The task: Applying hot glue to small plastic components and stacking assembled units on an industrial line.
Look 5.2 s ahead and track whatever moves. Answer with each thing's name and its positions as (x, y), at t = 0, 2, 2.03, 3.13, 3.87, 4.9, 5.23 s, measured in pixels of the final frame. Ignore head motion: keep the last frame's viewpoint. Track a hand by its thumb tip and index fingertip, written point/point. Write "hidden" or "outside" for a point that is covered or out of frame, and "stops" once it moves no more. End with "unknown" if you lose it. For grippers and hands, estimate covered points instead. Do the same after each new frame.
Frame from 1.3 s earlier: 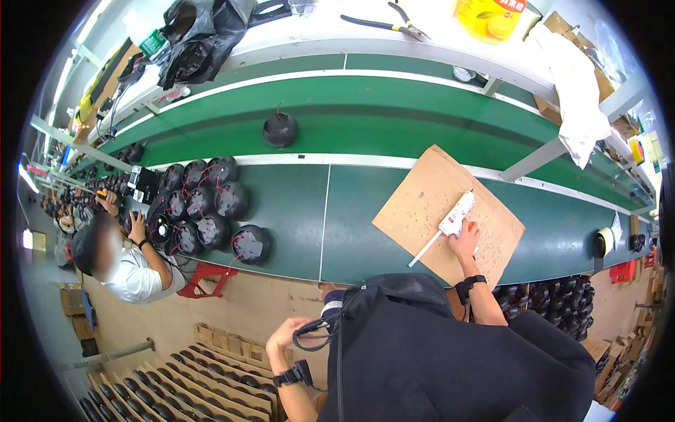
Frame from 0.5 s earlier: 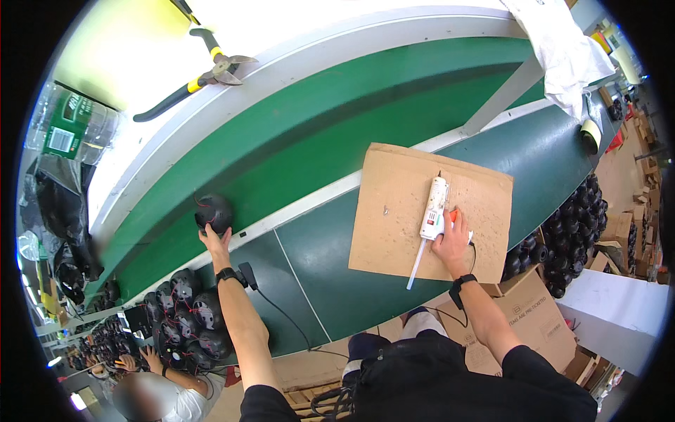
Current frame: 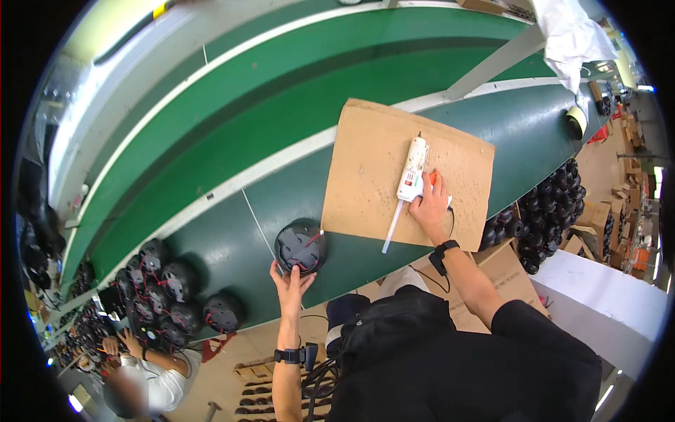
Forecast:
white hot glue gun: (413, 172) (327, 284) (327, 284) (355, 273) (344, 273) (339, 276) (342, 267)
left hand: (292, 265)/(276, 257) (296, 241)/(291, 236) (295, 242)/(290, 237) (317, 252)/(318, 238) (308, 225)/(308, 227) (282, 251)/(279, 230) (324, 283)/(281, 243)
right hand: (423, 197)/(427, 174) (363, 303)/(359, 289) (362, 304)/(359, 290) (388, 295)/(386, 282) (379, 293)/(376, 276) (381, 292)/(379, 280) (399, 282)/(396, 270)

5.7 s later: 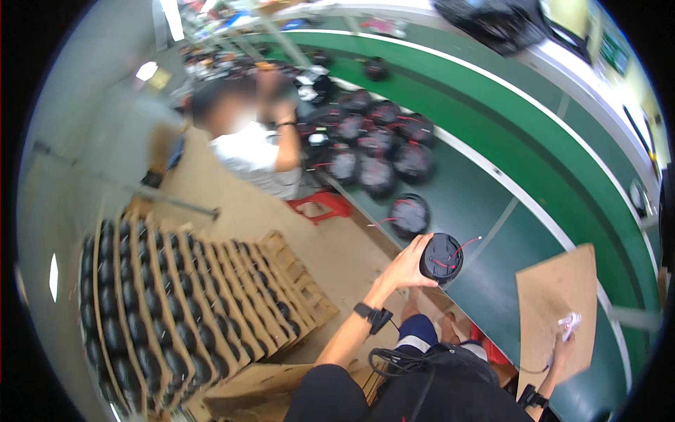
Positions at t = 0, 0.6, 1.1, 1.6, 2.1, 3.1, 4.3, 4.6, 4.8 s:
white hot glue gun: (568, 325) hidden hidden (553, 313) stops
round black plastic housing with wires: (441, 258) (97, 347) (108, 395) (105, 390) hidden hidden hidden hidden hidden
left hand: (434, 284)/(431, 232) (113, 355)/(91, 360) (103, 387)/(112, 415) (106, 390)/(110, 406) (131, 334)/(127, 325) (452, 268)/(464, 251) (451, 265)/(462, 247) (459, 265)/(461, 245) (458, 266)/(463, 246)
right hand: (561, 335)/(567, 331) (513, 274)/(525, 264) (480, 251)/(492, 238) (498, 249)/(511, 235) (532, 320)/(550, 320) (528, 331)/(545, 331) (542, 333)/(547, 335) stops

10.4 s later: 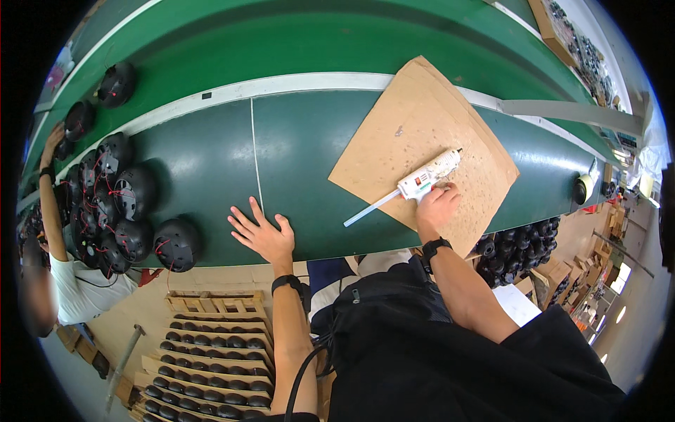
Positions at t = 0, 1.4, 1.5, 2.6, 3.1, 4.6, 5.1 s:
right hand: (441, 190)/(449, 185) (441, 190)/(449, 186) (441, 190)/(449, 185) (434, 187)/(443, 183) (431, 179)/(441, 175) (432, 184)/(431, 177) (441, 182)/(437, 182)

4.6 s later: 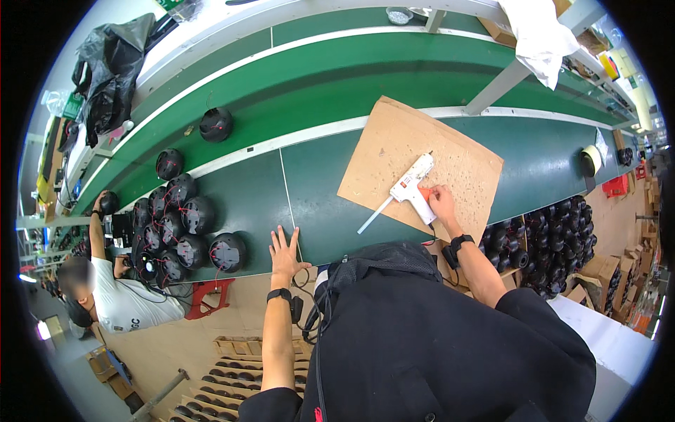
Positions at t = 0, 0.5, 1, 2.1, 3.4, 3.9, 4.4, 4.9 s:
white hot glue gun: (412, 181) (412, 181) (412, 181) (412, 181) (412, 181) (411, 178) (415, 192) (350, 230)
round black plastic housing with wires: (216, 124) (216, 124) (216, 124) (216, 124) (331, 205) (336, 227) stops
left hand: (309, 269)/(295, 227) (306, 270)/(295, 228) (301, 270)/(290, 229) (269, 223)/(260, 205) (332, 232)/(320, 193) (322, 213)/(319, 206) (331, 209)/(332, 209) (341, 196)/(341, 196)
right hand: (431, 195)/(430, 190) (437, 191)/(435, 192) (428, 202)/(450, 181) (424, 213)/(450, 180) (433, 208)/(448, 184) (413, 206)/(421, 184) (422, 219)/(421, 211) (379, 255)/(378, 245)

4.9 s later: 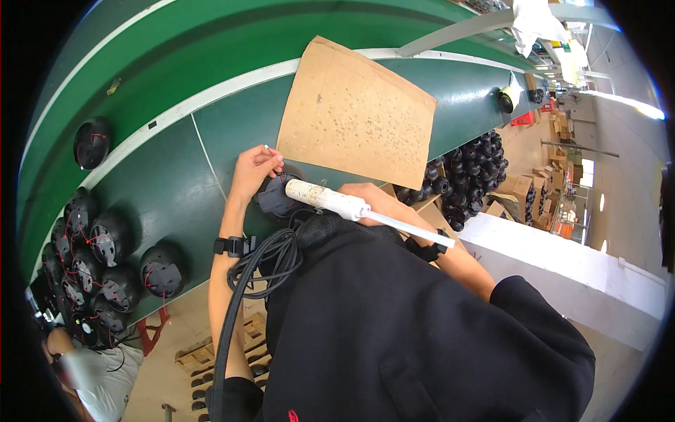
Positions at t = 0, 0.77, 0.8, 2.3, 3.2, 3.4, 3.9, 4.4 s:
white hot glue gun: (327, 199) (320, 211) (320, 209) (320, 204) (331, 195) (330, 195) (331, 222) (329, 222)
left hand: (279, 157)/(278, 157) (279, 159)/(279, 160) (279, 159)/(279, 160) (264, 199)/(265, 197) (298, 212)/(290, 202) (293, 214)/(288, 207) (278, 189)/(277, 188) (279, 189)/(277, 189)
right hand: (348, 216)/(343, 205) (338, 223)/(336, 209) (338, 222)/(336, 208) (338, 217)/(340, 205) (340, 213)/(342, 203) (339, 214)/(341, 203) (353, 231)/(345, 216) (348, 228)/(349, 218)

